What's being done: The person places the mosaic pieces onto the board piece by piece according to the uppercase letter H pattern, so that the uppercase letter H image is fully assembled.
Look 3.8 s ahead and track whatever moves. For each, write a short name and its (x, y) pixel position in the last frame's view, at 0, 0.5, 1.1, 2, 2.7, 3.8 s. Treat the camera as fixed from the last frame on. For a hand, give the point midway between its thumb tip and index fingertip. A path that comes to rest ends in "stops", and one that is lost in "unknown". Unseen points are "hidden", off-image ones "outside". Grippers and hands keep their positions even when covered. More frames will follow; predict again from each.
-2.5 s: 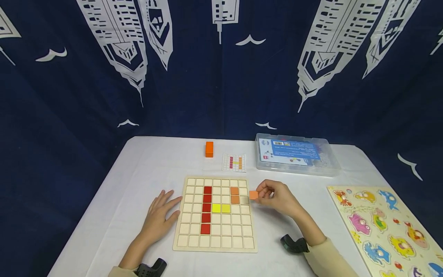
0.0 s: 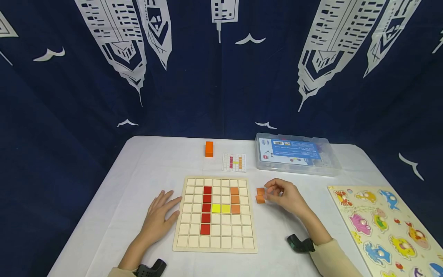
orange square mosaic tile: (260, 199) (260, 199) (260, 199) (260, 199) (265, 197) (251, 202)
right hand: (269, 192) (270, 198) (268, 201) (268, 201) (273, 198) (259, 205)

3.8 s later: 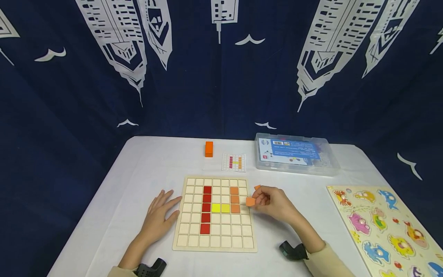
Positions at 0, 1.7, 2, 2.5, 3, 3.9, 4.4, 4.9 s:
orange square mosaic tile: (251, 202) (236, 219) stops
right hand: (259, 204) (243, 220) (243, 217) (257, 186) (266, 180) (265, 188) stops

